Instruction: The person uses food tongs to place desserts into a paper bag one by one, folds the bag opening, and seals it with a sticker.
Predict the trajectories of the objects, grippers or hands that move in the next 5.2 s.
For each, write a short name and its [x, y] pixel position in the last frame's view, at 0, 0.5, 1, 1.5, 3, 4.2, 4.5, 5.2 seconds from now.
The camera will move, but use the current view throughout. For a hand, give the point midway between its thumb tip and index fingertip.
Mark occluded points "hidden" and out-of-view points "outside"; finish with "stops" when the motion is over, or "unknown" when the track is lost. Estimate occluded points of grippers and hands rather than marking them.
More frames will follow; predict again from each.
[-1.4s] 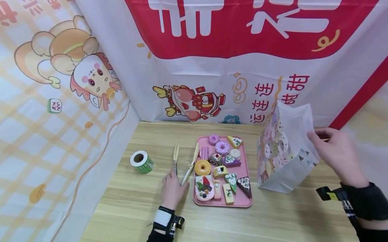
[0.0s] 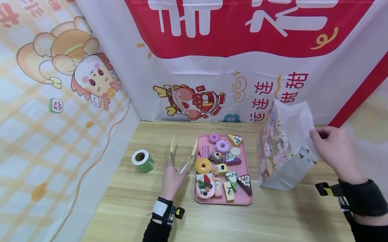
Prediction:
metal tongs with cream tips: [181, 159] [178, 172] [193, 194] [192, 199] [188, 200] [185, 193] [183, 187] [181, 174]
round pink fruit-topped cake: [206, 188] [206, 188] [206, 188] [206, 188] [205, 186] [203, 177] [200, 173] [200, 160]
left hand: [178, 164] [172, 178] [184, 202] [181, 208] [178, 207] [175, 199] [172, 196] [173, 184]
right hand: [305, 132] [307, 143] [310, 141] stops

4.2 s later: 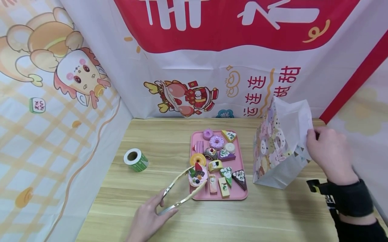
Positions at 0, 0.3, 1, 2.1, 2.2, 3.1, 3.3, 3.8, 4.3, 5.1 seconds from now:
metal tongs with cream tips: [180, 192] [178, 186] [175, 173] [216, 137] [227, 134] [262, 124] [262, 126] [265, 121] [217, 158] [195, 186]
patterned white paper bag: [283, 145] [283, 144] [283, 145] [279, 152] [280, 153] [281, 158] [281, 158] [281, 156] [282, 152] [281, 151]
round pink fruit-topped cake: [198, 175] [195, 171] [194, 158] [244, 120] [257, 117] [293, 118] [288, 122] hidden hidden hidden
left hand: [170, 199] [167, 195] [168, 184] [206, 146] [216, 142] [251, 132] [251, 130] [249, 132] [206, 166] [182, 191]
right hand: [305, 134] [305, 135] [304, 135] [300, 138] [301, 139] [300, 142] [302, 142] [303, 140] [306, 140] [305, 137]

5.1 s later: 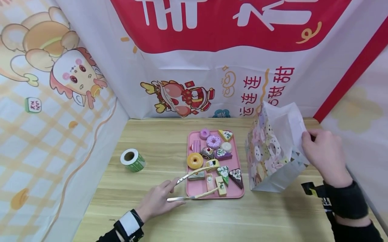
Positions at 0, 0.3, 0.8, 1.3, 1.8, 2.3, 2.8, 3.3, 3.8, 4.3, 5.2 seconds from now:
metal tongs with cream tips: [193, 186] [190, 188] [190, 187] [190, 189] [191, 190] [192, 187] [192, 189] [191, 190] [190, 184] [182, 173] [205, 151]
pink rectangular cake slice: [210, 182] [210, 182] [210, 182] [210, 182] [210, 182] [210, 182] [210, 182] [209, 185] [208, 176] [199, 158] [221, 131]
left hand: [179, 190] [178, 193] [177, 192] [177, 193] [178, 194] [178, 191] [179, 194] [179, 193] [177, 188] [172, 181] [195, 163]

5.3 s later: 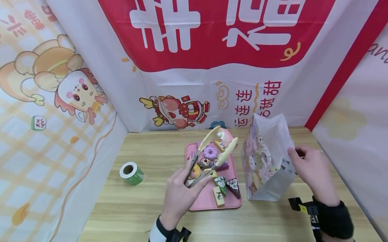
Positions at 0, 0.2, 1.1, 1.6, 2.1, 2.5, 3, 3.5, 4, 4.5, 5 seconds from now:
metal tongs with cream tips: [207, 157] [223, 151] [255, 141] [257, 143] [252, 146] [242, 150] [228, 153] [212, 164] [208, 182] [203, 199] [202, 210]
pink rectangular cake slice: [225, 137] [244, 131] [273, 126] [270, 139] hidden hidden hidden hidden hidden hidden hidden
left hand: [199, 168] [214, 161] [245, 151] [247, 155] [240, 154] [231, 157] [217, 160] [204, 173] [199, 189] [194, 207] [196, 216]
right hand: [285, 148] [286, 149] [288, 151] [289, 153] [289, 152] [288, 151] [289, 150] [292, 151] [289, 151] [289, 153] [291, 153]

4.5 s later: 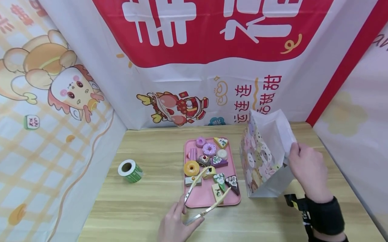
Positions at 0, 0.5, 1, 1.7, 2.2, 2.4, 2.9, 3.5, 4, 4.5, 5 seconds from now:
metal tongs with cream tips: [201, 197] [200, 208] [197, 207] [195, 208] [195, 208] [196, 207] [194, 204] [194, 203] [194, 201] [193, 199] [191, 193]
yellow rectangular cake slice: [218, 194] [218, 194] [214, 192] [212, 191] [211, 190] [211, 189] [209, 188] [210, 188] [209, 187] [210, 186] [210, 177]
left hand: [192, 205] [194, 214] [189, 214] [186, 213] [187, 212] [187, 211] [186, 209] [185, 208] [184, 206] [185, 205] [183, 200]

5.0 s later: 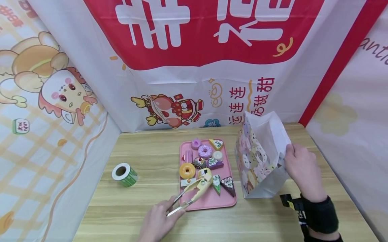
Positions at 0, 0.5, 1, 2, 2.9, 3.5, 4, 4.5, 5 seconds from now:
metal tongs with cream tips: [187, 196] [185, 190] [185, 187] [226, 147] [246, 141] [237, 139] [193, 163] [194, 190] [194, 196]
yellow rectangular cake slice: [206, 179] [205, 174] [205, 169] [248, 127] [270, 125] hidden hidden hidden hidden
left hand: [179, 203] [177, 196] [177, 191] [214, 157] [236, 150] [227, 151] [185, 170] [184, 195] [185, 201]

